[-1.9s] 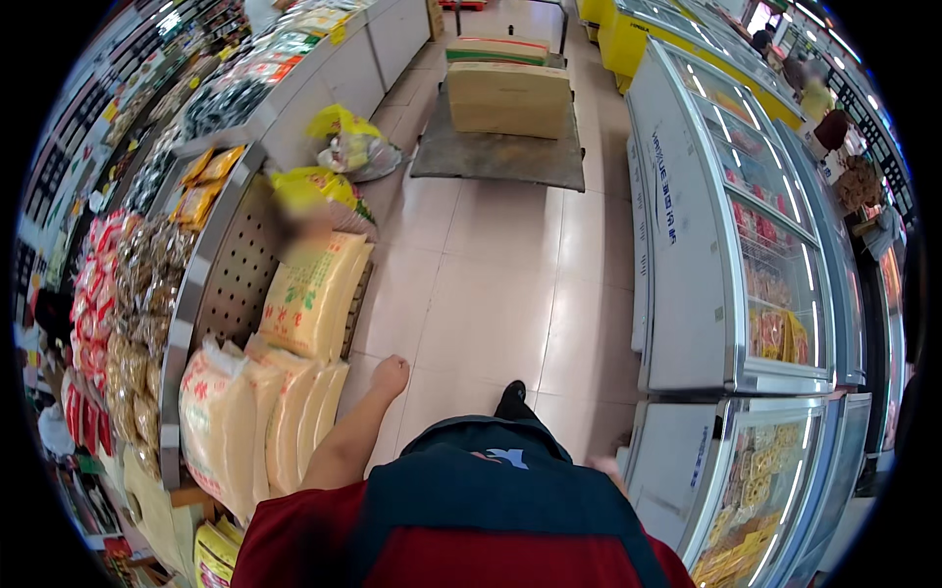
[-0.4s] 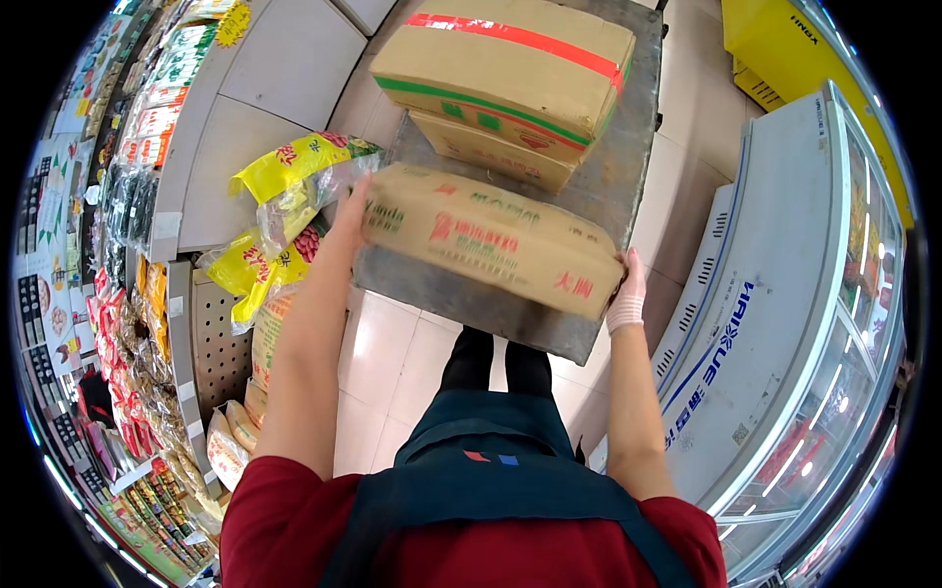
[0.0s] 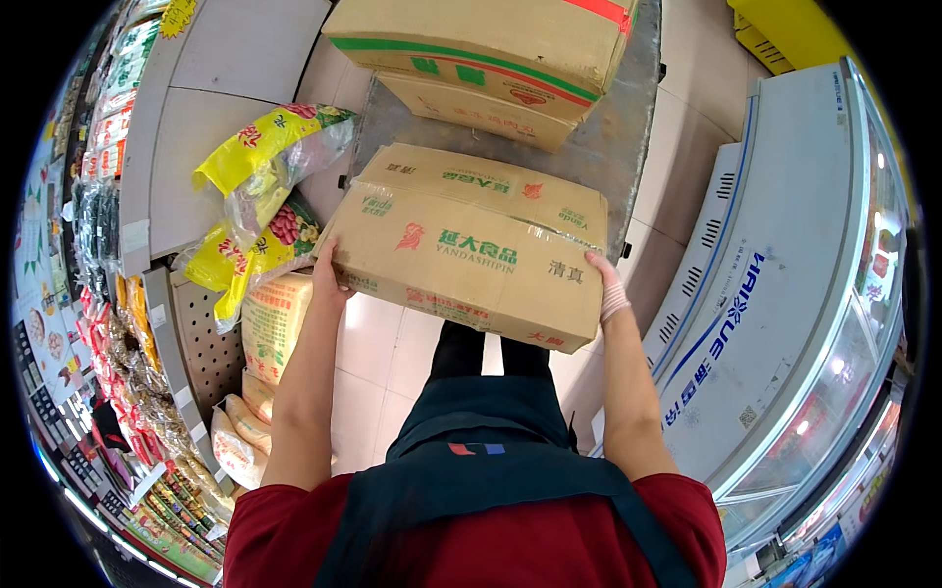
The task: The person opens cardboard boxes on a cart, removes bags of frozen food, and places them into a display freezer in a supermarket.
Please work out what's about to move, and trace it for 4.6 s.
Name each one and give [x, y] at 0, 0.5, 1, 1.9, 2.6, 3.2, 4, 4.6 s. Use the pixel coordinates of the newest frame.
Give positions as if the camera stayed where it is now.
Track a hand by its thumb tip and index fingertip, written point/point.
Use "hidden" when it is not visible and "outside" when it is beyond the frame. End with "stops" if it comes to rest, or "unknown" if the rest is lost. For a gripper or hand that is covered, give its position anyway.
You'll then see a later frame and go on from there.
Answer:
Yanda cardboard box with green print: [468, 247] [493, 247] [569, 239] [539, 187] [513, 147] [549, 138] [583, 144] [604, 149]
left hand: [334, 238]/[343, 245] [405, 249]/[417, 248] [499, 218]/[480, 223] [437, 194]/[450, 196] [474, 197]/[473, 194] [487, 201]/[495, 196] [554, 218]/[538, 209] [583, 204]/[573, 208]
right hand: [591, 253]/[575, 252] [687, 282]/[678, 259] [688, 326]/[716, 270] [638, 224]/[660, 213] [477, 187]/[471, 201] [504, 193]/[510, 214] [579, 155]/[582, 158] [616, 181]/[616, 181]

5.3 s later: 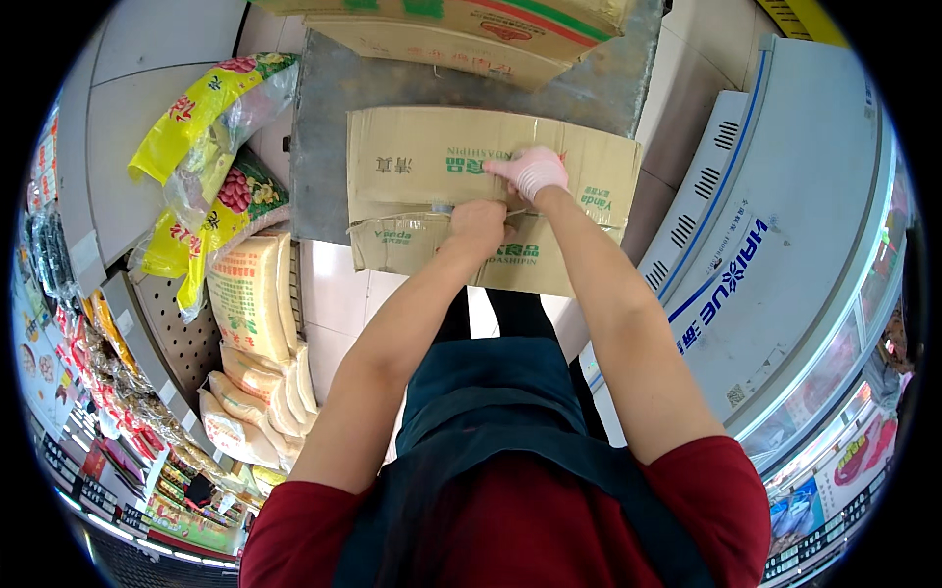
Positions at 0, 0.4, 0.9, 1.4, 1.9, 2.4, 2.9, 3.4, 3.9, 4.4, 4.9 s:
Yanda cardboard box with green print: [490, 198] [484, 203] [488, 203] [490, 198] [483, 204] [484, 204] [484, 202] [487, 194] [489, 195] [475, 206] [518, 223]
left hand: [508, 229]/[495, 221] [517, 290]/[518, 287] [528, 220]/[533, 204] [526, 208]/[557, 181] [496, 214]/[485, 217] [511, 220]/[504, 225] [506, 229]/[501, 234] [488, 192]/[481, 179] [491, 198]/[488, 183] [454, 196]/[445, 106] [514, 231]/[478, 163]
right hand: [490, 164]/[510, 177] [494, 129]/[509, 151] [562, 243]/[574, 241] [569, 250]/[575, 269] [544, 238]/[543, 229] [473, 188]/[498, 178] [507, 175]/[536, 185] [507, 206]/[525, 194] [521, 142]/[522, 150] [533, 178]/[524, 197] [520, 238]/[526, 233]

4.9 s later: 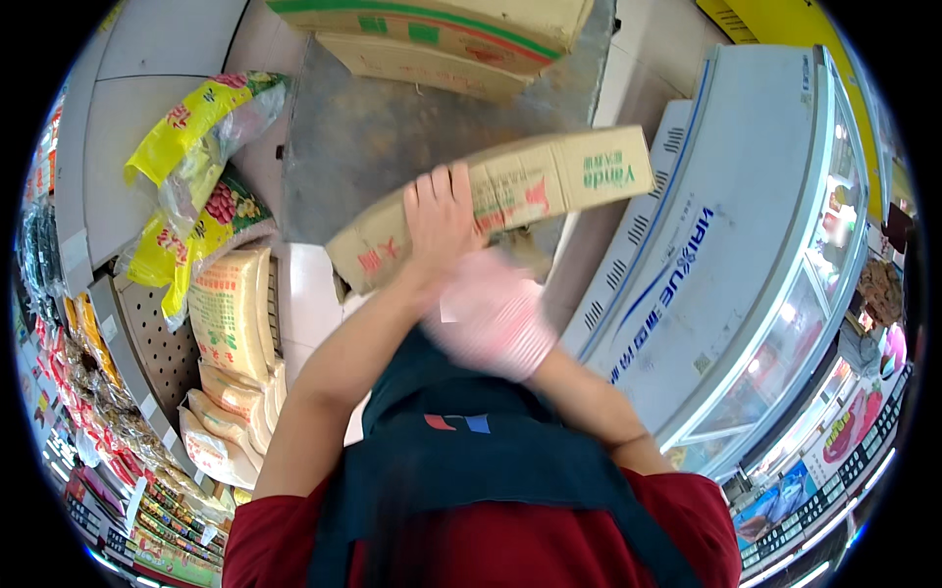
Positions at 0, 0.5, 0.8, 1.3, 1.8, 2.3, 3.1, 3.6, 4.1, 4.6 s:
Yanda cardboard box with green print: [493, 209] [462, 177] [461, 170] [474, 185] [476, 181] [482, 180] [478, 181] [480, 181] [465, 214] [469, 197]
clear plastic bag of frozen chicken: hidden hidden [464, 236] [513, 222] stops
left hand: [489, 219]/[460, 161] [456, 171]/[436, 92] [426, 129]/[413, 83] [530, 231]/[529, 218] [546, 234]/[548, 226] [545, 213]/[553, 200] [557, 235]/[554, 228] [558, 244]/[549, 230] [492, 314]/[485, 304] [422, 217]/[434, 203]
right hand: [496, 218]/[500, 217] [512, 231]/[526, 235] [499, 275]/[505, 277] [483, 268]/[480, 269] [562, 222]/[566, 226] [564, 224]/[563, 226] [560, 221]/[562, 230] [567, 228]/[557, 243] [552, 253]/[549, 256] [510, 235]/[513, 232]

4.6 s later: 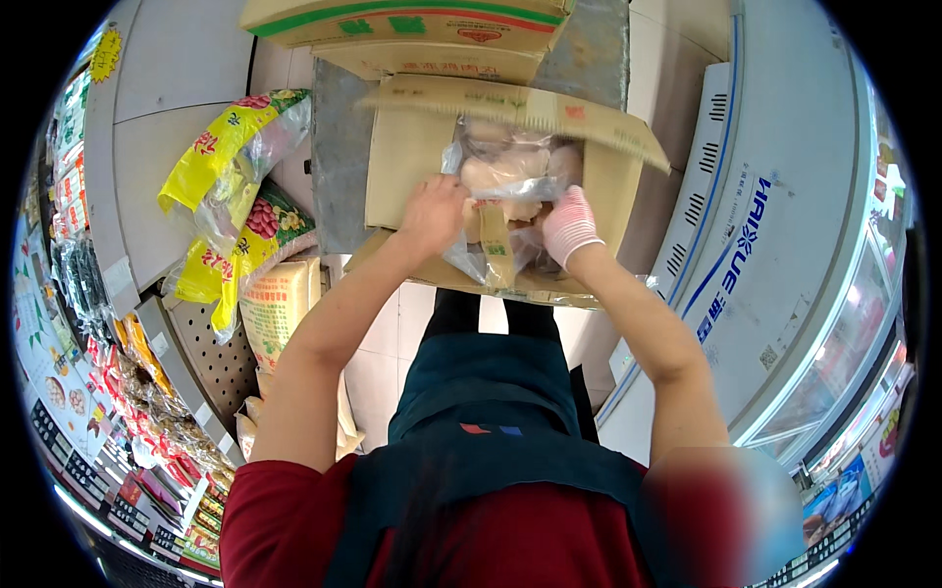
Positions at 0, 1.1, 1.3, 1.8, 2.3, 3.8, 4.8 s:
Yanda cardboard box with green print: [503, 188] [511, 200] [501, 178] [507, 138] [513, 75] outside outside
clear plastic bag of frozen chicken: [509, 184] [509, 184] [509, 184] [535, 161] [564, 53] hidden hidden
metal flatbed cart: [545, 73] [545, 73] [545, 73] outside outside hidden hidden
left hand: [455, 213]/[466, 198] [453, 318]/[465, 291] [456, 258]/[463, 251] [452, 192]/[457, 188] [448, 133]/[445, 121] outside outside
right hand: [553, 225]/[557, 222] [633, 272]/[666, 256] [609, 251]/[615, 245] [605, 194]/[608, 190] [616, 121]/[616, 119] outside outside

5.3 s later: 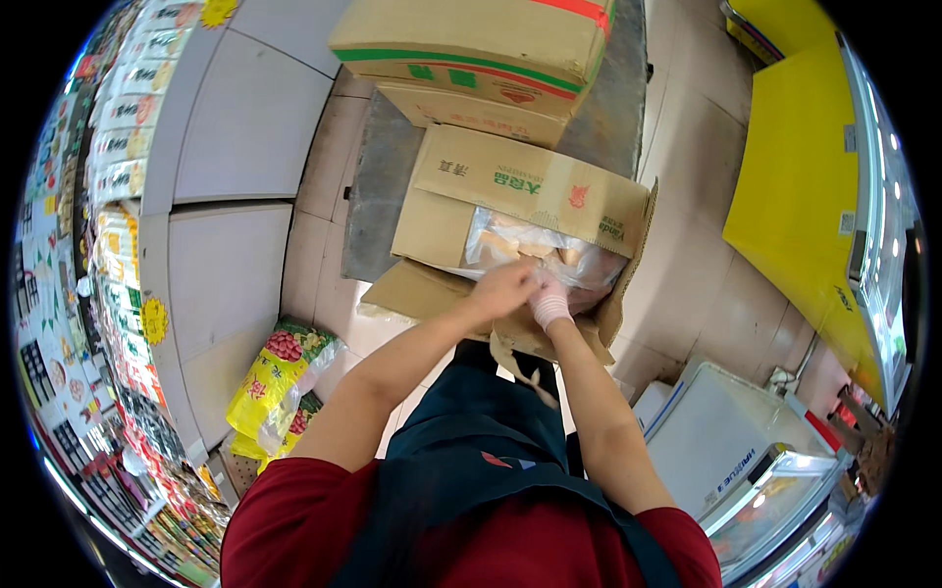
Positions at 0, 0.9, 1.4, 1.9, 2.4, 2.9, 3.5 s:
clear plastic bag of frozen chicken: [542, 262] [528, 271] [517, 261] [529, 246] [787, 422] [813, 521] hidden
left hand: [532, 274]/[524, 274] [459, 264]/[472, 241] [450, 207]/[458, 206] [388, 179]/[407, 175] outside unknown
right hand: [513, 287]/[528, 268] [566, 293]/[581, 288] [571, 318]/[591, 287] [662, 253]/[650, 264] [879, 412]/[860, 405] [816, 536]/[884, 453] unknown

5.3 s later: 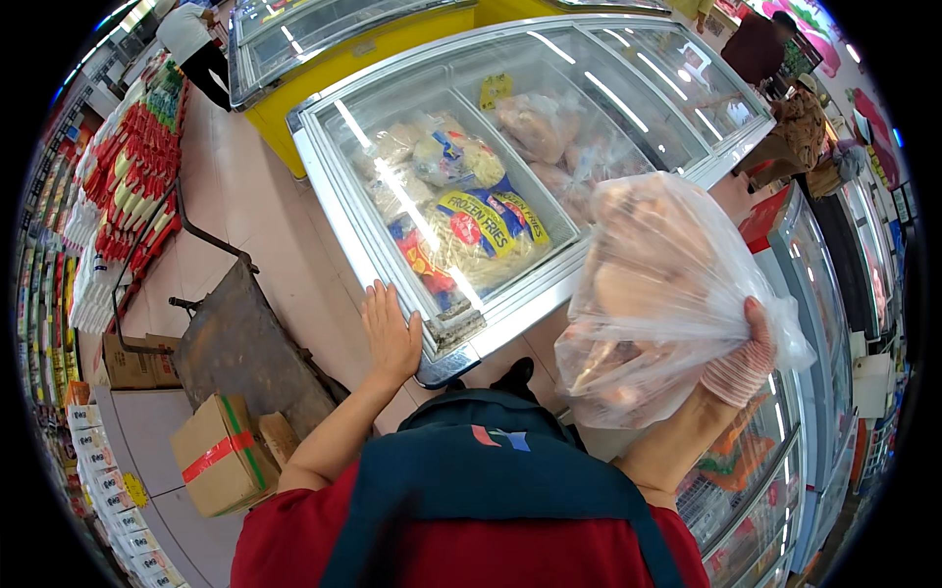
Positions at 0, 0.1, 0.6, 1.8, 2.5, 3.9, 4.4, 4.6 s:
clear plastic bag of frozen chicken: [662, 301] [678, 310] [711, 350] [629, 99] [574, 147] [520, 183] hidden hidden
sliding glass freezer lid: [486, 165] [487, 162] [518, 157] [679, 53] [679, 53] [318, 268] [299, 292] [318, 293]
left hand: [415, 316]/[386, 285] [423, 308]/[392, 277] [473, 275]/[447, 249] [570, 156]/[544, 127] [383, 293]/[359, 262] [367, 326]/[336, 316] [362, 481]/[338, 489] [387, 495]/[361, 510]
right hand: [751, 301]/[749, 286] [772, 317]/[764, 301] [804, 346]/[794, 336] [660, 60]/[660, 57] [588, 151]/[597, 142] [439, 259]/[458, 255] [381, 277]/[405, 233] [386, 278]/[397, 223]

